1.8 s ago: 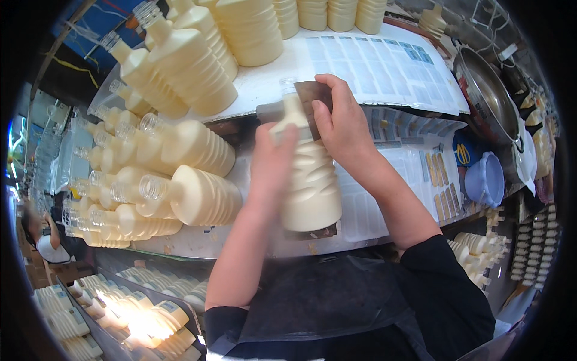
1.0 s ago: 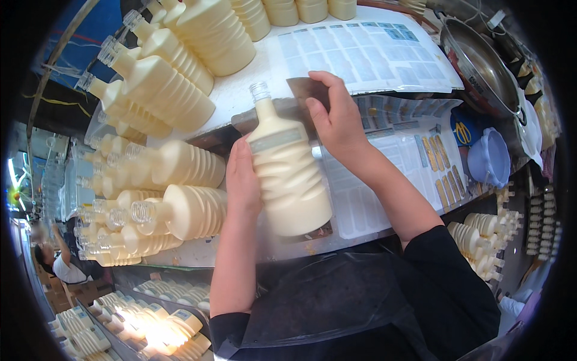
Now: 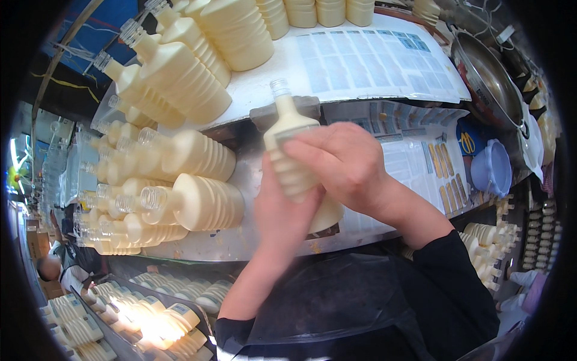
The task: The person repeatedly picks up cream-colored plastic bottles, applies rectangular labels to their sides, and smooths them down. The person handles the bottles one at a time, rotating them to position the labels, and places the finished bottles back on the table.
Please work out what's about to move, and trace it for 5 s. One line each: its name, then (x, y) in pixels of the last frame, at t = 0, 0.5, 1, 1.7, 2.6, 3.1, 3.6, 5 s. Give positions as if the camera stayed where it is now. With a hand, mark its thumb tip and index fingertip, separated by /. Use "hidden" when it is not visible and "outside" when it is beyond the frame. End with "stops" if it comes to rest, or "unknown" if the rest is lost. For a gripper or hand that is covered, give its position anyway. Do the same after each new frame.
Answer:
dark brown scraper card: (322, 108) (320, 112) (318, 117) (279, 98) (321, 100) (317, 102) (313, 110) hidden
left hand: (322, 181)/(278, 148) (317, 183)/(287, 154) (319, 181)/(279, 135) (314, 181)/(283, 140) (306, 181)/(255, 147) (309, 181)/(260, 147) (313, 189)/(276, 155) (310, 187)/(273, 159)
right hand: (308, 167)/(293, 154) (285, 174)/(273, 164) (323, 121)/(323, 100) (289, 99)/(294, 82) (328, 100)/(334, 89) (324, 102)/(331, 89) (320, 122)/(317, 108) (286, 171)/(287, 167)

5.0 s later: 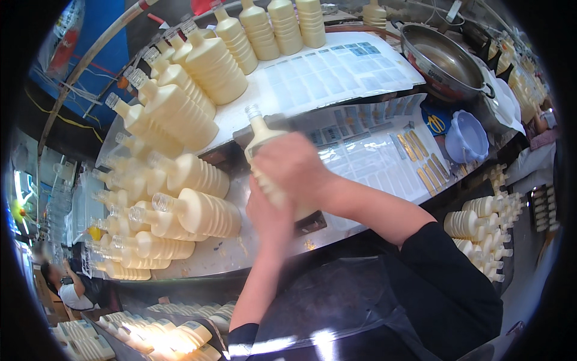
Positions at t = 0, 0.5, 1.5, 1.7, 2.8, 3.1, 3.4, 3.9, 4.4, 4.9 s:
dark brown scraper card: hidden hidden (427, 56) (386, 77) (383, 148) (373, 168) (361, 189) (338, 225) stops
blue barcode label: hidden hidden hidden (363, 47) (361, 119) (291, 200) (292, 203) stops
left hand: (292, 190)/(259, 172) (291, 198)/(259, 179) (288, 212)/(248, 193) (289, 211)/(248, 192) (308, 221)/(259, 190) (304, 221)/(259, 188) (284, 202)/(259, 186) (281, 207)/(258, 189) stops
right hand: (266, 174)/(266, 169) (266, 168)/(262, 164) (417, 36)/(419, 41) (371, 56)/(369, 53) (361, 119)/(360, 116) (317, 199)/(310, 197) (321, 206)/(309, 203) (309, 196)/(310, 173) (303, 204)/(309, 175) (304, 202)/(306, 179)

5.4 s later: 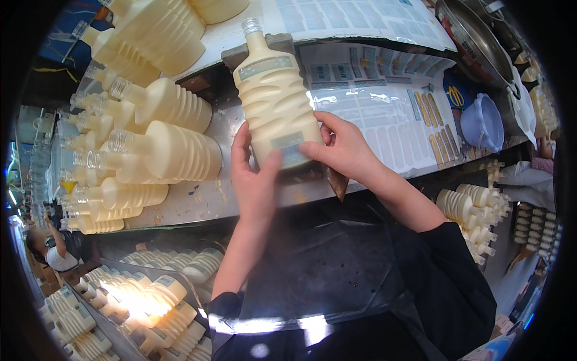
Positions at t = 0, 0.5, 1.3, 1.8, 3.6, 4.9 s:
dark brown scraper card: (337, 182) (337, 183) (336, 183) (312, 114) (279, 168) (272, 176)
left hand: (277, 152)/(247, 124) (282, 153)/(246, 124) (288, 155)/(247, 124) (292, 154)/(245, 124) (244, 144)/(247, 125) (245, 134)/(245, 117)
right hand: (301, 148)/(303, 120) (300, 148)/(305, 126) (306, 141)/(306, 121) (311, 129)/(302, 113) (295, 174)/(290, 165) (303, 183)/(289, 178)

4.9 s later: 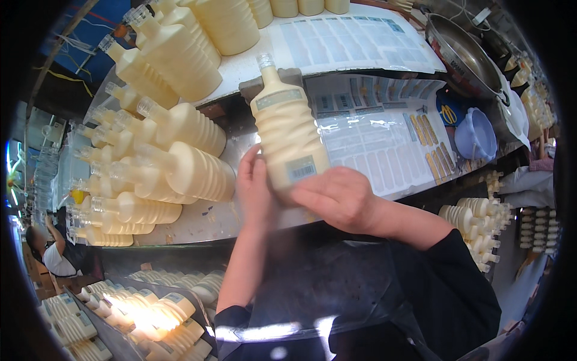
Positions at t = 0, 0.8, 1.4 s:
cream ribbed bottle: (288, 132) (286, 138) (291, 177)
dark brown scraper card: (287, 194) (335, 130) (310, 109)
blue barcode label: (300, 169) (306, 184) hidden
left hand: (260, 159)/(259, 143) (247, 80)/(257, 77) (291, 161)/(273, 148)
right hand: (314, 200)/(302, 195) (338, 135)/(340, 117) (314, 106)/(309, 91)

